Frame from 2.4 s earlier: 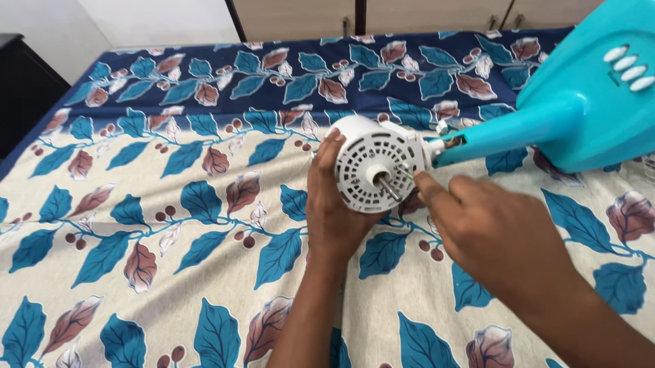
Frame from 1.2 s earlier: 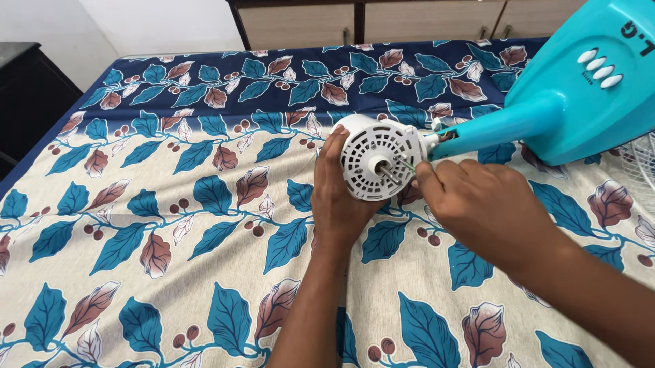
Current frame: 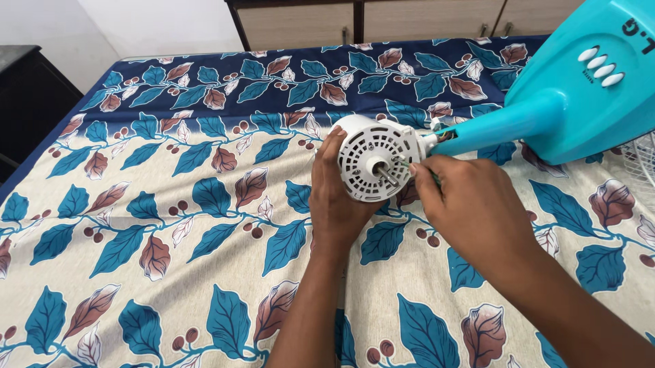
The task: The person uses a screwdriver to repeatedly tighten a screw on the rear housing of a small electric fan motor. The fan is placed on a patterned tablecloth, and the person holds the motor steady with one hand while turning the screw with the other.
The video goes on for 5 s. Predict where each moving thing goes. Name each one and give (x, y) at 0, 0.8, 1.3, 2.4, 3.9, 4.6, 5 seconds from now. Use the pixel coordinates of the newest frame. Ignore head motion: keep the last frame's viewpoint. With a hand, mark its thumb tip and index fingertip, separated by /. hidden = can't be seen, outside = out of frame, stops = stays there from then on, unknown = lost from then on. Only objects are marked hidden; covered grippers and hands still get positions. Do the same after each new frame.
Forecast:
green-handled screwdriver: (422, 172) (413, 165) (408, 159) (410, 161) (443, 176) (438, 179) (434, 182)
right hand: (416, 168)/(424, 183) (422, 175)/(427, 171) (442, 178)/(423, 152) (442, 179)/(432, 167) (429, 181)/(432, 166) (423, 188)/(424, 167) (420, 182)/(419, 181)

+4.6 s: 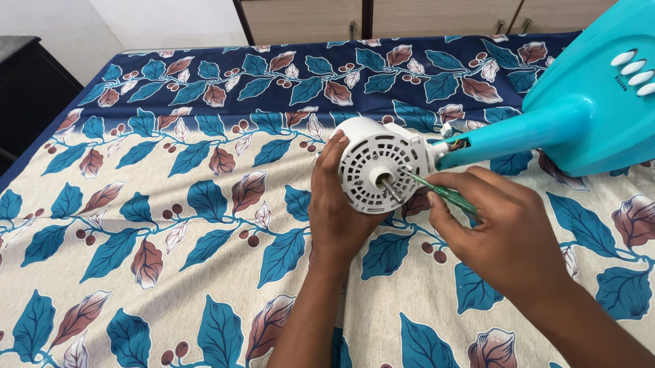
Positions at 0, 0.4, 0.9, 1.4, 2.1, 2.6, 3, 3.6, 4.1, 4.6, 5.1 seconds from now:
green-handled screwdriver: (445, 193) (440, 194) (427, 184) (415, 175) (416, 182) (414, 175) (408, 175) (416, 181) (415, 177) (418, 180) (414, 174)
left hand: (405, 200)/(346, 140) (402, 196)/(345, 139) (398, 189)/(343, 139) stops
right hand: (429, 203)/(431, 179) (425, 195)/(425, 192) (423, 190)/(420, 197) (445, 202)/(436, 175) (420, 185)/(406, 197) (437, 194)/(425, 186) (444, 204)/(429, 166) (426, 194)/(431, 196) (443, 201)/(430, 173) (422, 196)/(440, 199) (425, 196)/(417, 177)

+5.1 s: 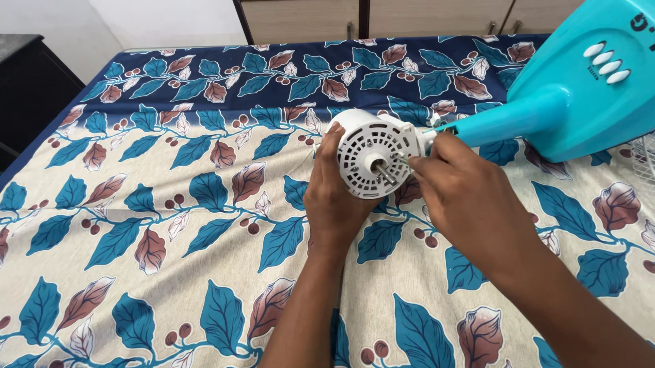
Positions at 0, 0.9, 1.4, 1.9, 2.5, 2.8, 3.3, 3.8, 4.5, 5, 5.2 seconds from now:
green-handled screwdriver: (408, 162) (411, 163) (415, 165) (425, 172) (425, 172) (416, 173) (422, 173) (421, 171) (416, 172) (423, 173) (418, 167)
right hand: (419, 182)/(411, 164) (419, 182)/(414, 162) (425, 186)/(418, 164) (418, 188)/(425, 165) (418, 192)/(421, 165) (421, 191)/(416, 166) (417, 187)/(421, 171) (417, 189)/(421, 168) (413, 187)/(415, 164) (410, 184)/(421, 167) (418, 185)/(420, 163)

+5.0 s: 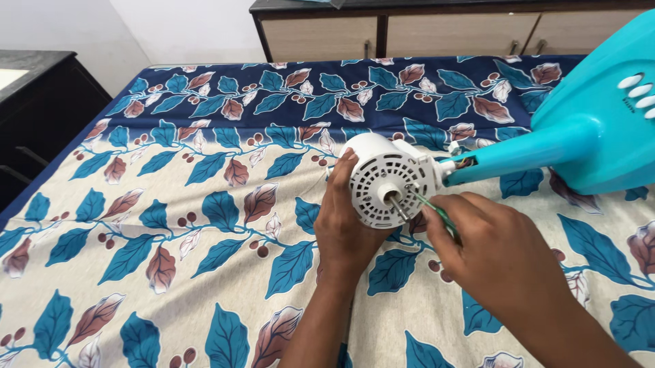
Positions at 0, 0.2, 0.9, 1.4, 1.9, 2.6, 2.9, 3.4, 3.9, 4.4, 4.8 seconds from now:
right hand: (424, 223)/(436, 205) (433, 225)/(435, 201) (433, 235)/(432, 205) (428, 232)/(434, 207) (420, 228)/(435, 206) (425, 229)/(436, 206) (426, 225)/(434, 207) (428, 236)/(444, 217) (441, 230)/(437, 204) (435, 235)/(432, 209) (429, 231)/(440, 216)

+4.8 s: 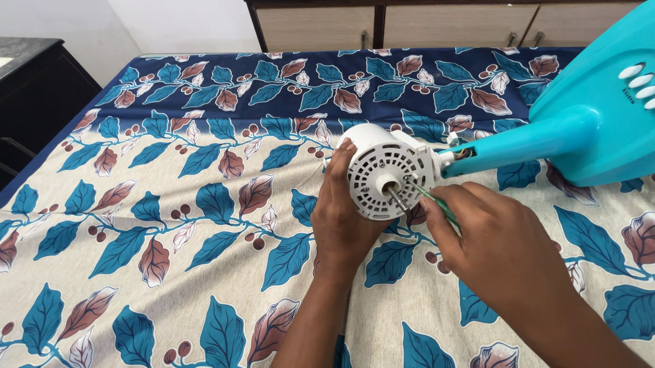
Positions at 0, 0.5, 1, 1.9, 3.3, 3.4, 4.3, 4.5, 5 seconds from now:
green-handled screwdriver: (440, 204) (437, 200) (434, 199) (433, 197) (432, 196) (434, 198) (432, 200) (433, 201) (475, 189)
right hand: (428, 217)/(439, 202) (426, 216)/(439, 200) (431, 218)/(433, 189) (429, 210)/(436, 196) (431, 213)/(436, 194) (432, 214)/(436, 192) (432, 215)/(436, 199) (429, 214)/(433, 198) (447, 185)/(447, 162)

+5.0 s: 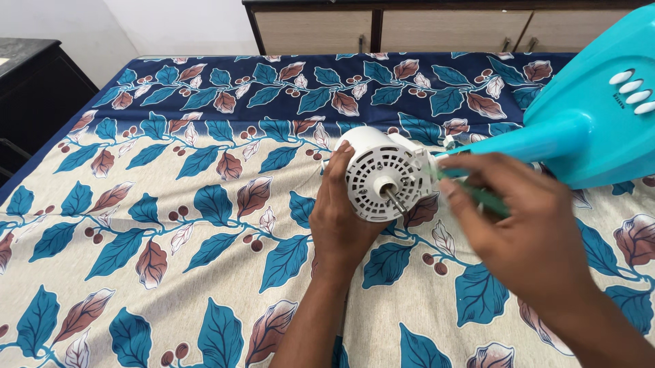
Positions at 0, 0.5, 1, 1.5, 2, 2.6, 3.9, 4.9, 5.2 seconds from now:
green-handled screwdriver: (473, 192) (440, 190) (420, 185) (415, 183) (417, 181) (416, 181) (468, 193) stops
right hand: (445, 188)/(446, 165) (421, 198)/(430, 180) (411, 194)/(417, 176) (410, 192)/(414, 178) (409, 190)/(412, 173) (412, 191)/(409, 170) (457, 204)/(452, 185) (448, 212)/(444, 188) (452, 208)/(451, 190)

